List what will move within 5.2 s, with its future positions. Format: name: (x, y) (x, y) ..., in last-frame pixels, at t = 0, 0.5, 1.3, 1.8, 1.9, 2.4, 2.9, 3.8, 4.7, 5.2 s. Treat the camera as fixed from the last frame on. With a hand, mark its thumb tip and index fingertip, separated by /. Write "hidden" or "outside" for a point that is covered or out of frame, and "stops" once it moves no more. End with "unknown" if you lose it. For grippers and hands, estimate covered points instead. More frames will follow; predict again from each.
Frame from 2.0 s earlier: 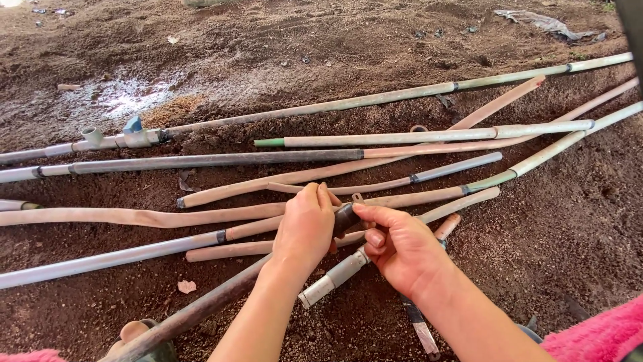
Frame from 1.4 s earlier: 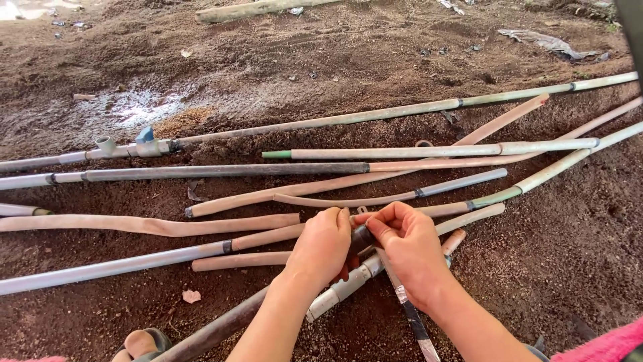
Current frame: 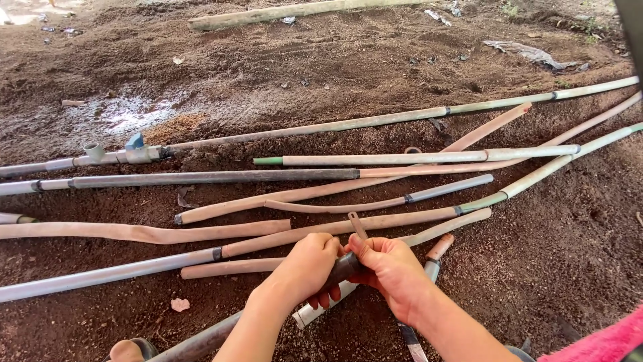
dark gray pipe with elbow end: (206, 340) (221, 332) (210, 321) (212, 323) (210, 324) (197, 329) (200, 325) (199, 339) (188, 319) (191, 335)
black rubber strip: (353, 261) (364, 255) (368, 212) (365, 228) (365, 228) (361, 236) (358, 225) (376, 238) (375, 226) (375, 233)
left hand: (329, 245)/(342, 266) (343, 234)/(347, 238) (331, 208)/(330, 206) (334, 207)/(336, 239) (333, 210)/(340, 248) (334, 227)/(340, 263) (326, 214)/(335, 244) (374, 222)/(367, 263) (363, 230)/(348, 251) (363, 228)/(358, 262)
right hand: (350, 237)/(347, 254) (363, 226)/(356, 249) (361, 210)/(351, 223) (368, 215)/(361, 227) (369, 217)/(361, 229) (365, 226)/(357, 238) (365, 216)/(348, 228) (379, 218)/(373, 237) (385, 220)/(370, 224) (372, 232)/(368, 230)

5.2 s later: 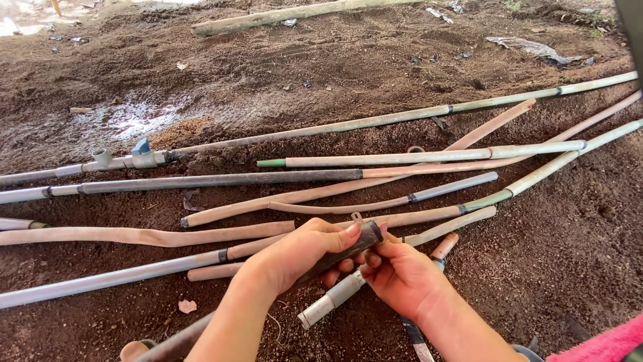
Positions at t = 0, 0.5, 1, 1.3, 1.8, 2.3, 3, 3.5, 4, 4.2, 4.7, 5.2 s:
dark gray pipe with elbow end: (196, 334) (203, 348) (220, 343) (221, 344) (217, 345) (208, 350) (242, 330) (245, 329) (215, 342) (212, 337) (222, 344) (219, 323)
black rubber strip: (377, 232) (370, 228) (373, 232) (374, 241) (370, 242) (365, 240) (393, 240) (393, 245) (380, 252) (368, 240) (379, 253) (382, 214)
left hand: (364, 227)/(359, 261) (359, 243)/(344, 245) (335, 219)/(343, 240) (367, 228)/(357, 255) (350, 214)/(350, 270) (346, 211)/(349, 262) (374, 251)/(349, 247) (351, 224)/(340, 264) (359, 224)/(356, 286) (336, 231)/(344, 278) (348, 257)/(351, 301) (321, 224)/(325, 253)
right hand: (374, 231)/(370, 230) (386, 206)/(352, 221) (379, 224)/(366, 232) (380, 234)/(372, 239) (371, 246)/(369, 244) (371, 232)/(357, 223) (379, 229)/(363, 225) (373, 252)/(372, 235) (379, 230)/(367, 229) (380, 225)/(364, 228) (382, 222)/(371, 232) (364, 206)/(347, 227)

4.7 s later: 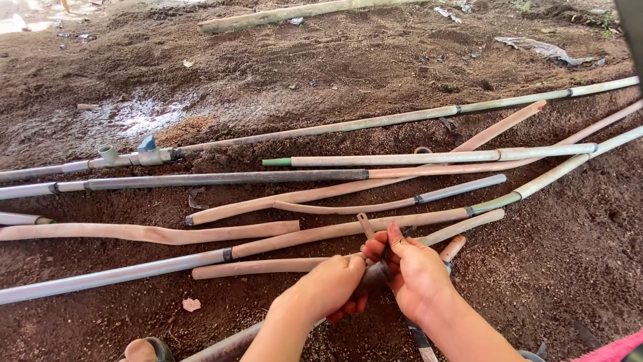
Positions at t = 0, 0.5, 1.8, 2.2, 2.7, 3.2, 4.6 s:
dark gray pipe with elbow end: (229, 347) (228, 325) (203, 326) (204, 321) (202, 325) (201, 342) (201, 341)
black rubber strip: (388, 256) (393, 218) (375, 229) (369, 230) (374, 237) (375, 240) (342, 333)
left hand: (357, 261)/(360, 306) (330, 226)/(332, 256) (320, 222)/(328, 265) (310, 214)/(322, 259) (312, 212)/(325, 255) (340, 221)/(342, 275) (342, 237)/(331, 231)
right hand: (391, 225)/(380, 235) (374, 209)/(357, 230) (359, 230)/(353, 249) (359, 230)/(351, 241) (364, 223)/(359, 259) (361, 238)/(363, 258) (388, 305)/(351, 301)

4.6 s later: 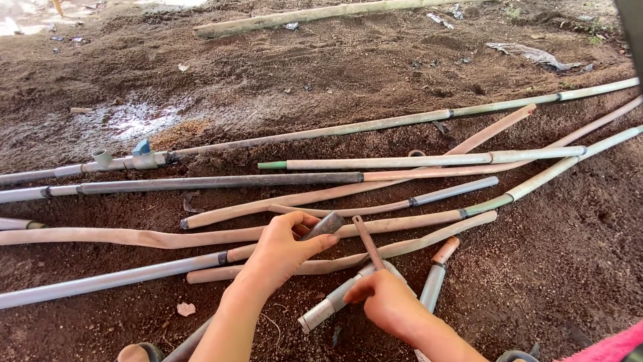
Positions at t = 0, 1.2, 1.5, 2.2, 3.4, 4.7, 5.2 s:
dark gray pipe with elbow end: (194, 342) (187, 331) stops
hacksaw blade with taped handle: (377, 261) (387, 289) (361, 286) (348, 292) (374, 256) (379, 252) (386, 255)
light gray PVC pipe with black band: (111, 280) (111, 280) (111, 280) (128, 275) (203, 322) (123, 315) (144, 293)
long tan hose with green joint: (432, 218) (432, 218) (432, 218) (431, 217) (526, 238) (523, 236) (517, 218)
left hand: (336, 239)/(326, 233) (330, 299)/(330, 317) (312, 289)/(313, 293) (237, 255)/(238, 239) (338, 296)/(333, 280) (311, 276)/(303, 272) (303, 256)/(296, 251)
right hand: (382, 307)/(345, 303) (391, 306)/(386, 303) (370, 308)/(363, 302) (359, 316)/(353, 312) (381, 268)/(372, 268) (384, 272)/(382, 262) (388, 269)/(385, 268)

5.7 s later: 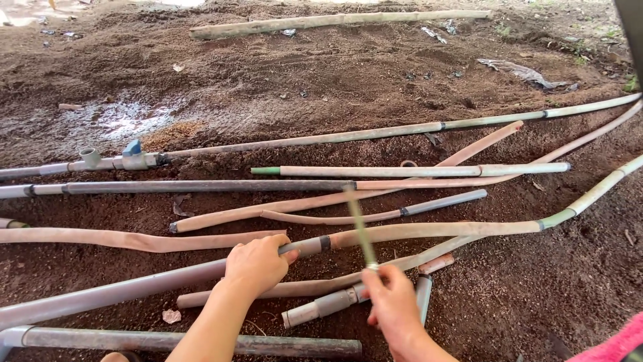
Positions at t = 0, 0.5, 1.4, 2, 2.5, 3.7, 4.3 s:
hacksaw blade with taped handle: (371, 262) (352, 279) (343, 276) (341, 288) (364, 280) (343, 273) (404, 307)
light gray PVC pipe with black band: (141, 288) (141, 291) (130, 321) (137, 334) (154, 348) (174, 334) (150, 320)
long tan hose with green joint: (502, 228) (512, 222) (506, 231) (504, 235) (514, 238) (509, 231) (508, 231)
left hand: (293, 250)/(287, 252) (294, 247)/(286, 251) (300, 266)/(290, 258) (303, 276)/(298, 272) (315, 284)/(315, 293) (284, 268)/(281, 289) (282, 255)/(286, 293)
right hand: (364, 271)/(363, 274) (357, 289)/(346, 310) (343, 280)/(334, 295) (338, 302)/(329, 308) (360, 289)/(349, 295) (367, 324)/(353, 310) (380, 323)/(373, 326)

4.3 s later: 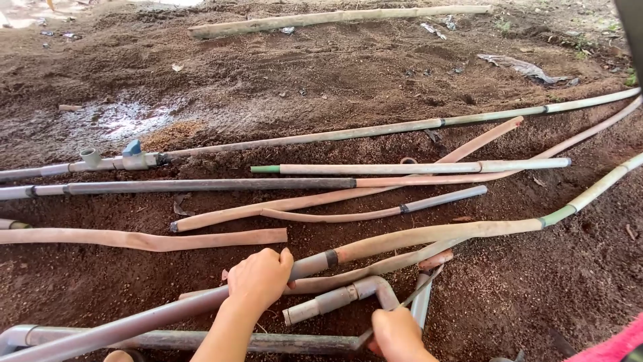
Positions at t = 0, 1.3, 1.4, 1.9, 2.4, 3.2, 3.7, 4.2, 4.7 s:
hacksaw blade with taped handle: (404, 304) (350, 321) stops
light gray PVC pipe with black band: (151, 320) (192, 359) outside (194, 353) (316, 313) (146, 344) (199, 341) (230, 344) (329, 285)
long tan hose with green joint: (507, 227) (535, 248) (532, 247) (534, 259) (532, 250) (529, 261) (534, 260) stops
left hand: (282, 254)/(287, 291) (330, 339)/(350, 285) (336, 347)/(333, 322) (309, 320)/(317, 317) (313, 349)/(328, 356) (263, 280)/(268, 282) (332, 275)/(326, 281) (353, 277)/(348, 285) (340, 310)/(327, 324)
right hand: (381, 320)/(374, 323) (364, 294)/(359, 300) (366, 291)/(360, 302) (370, 302)/(363, 309) (334, 302)/(360, 296) (330, 321)/(335, 297) (356, 234)/(356, 260) (380, 236)/(383, 248) (389, 229)/(394, 242)

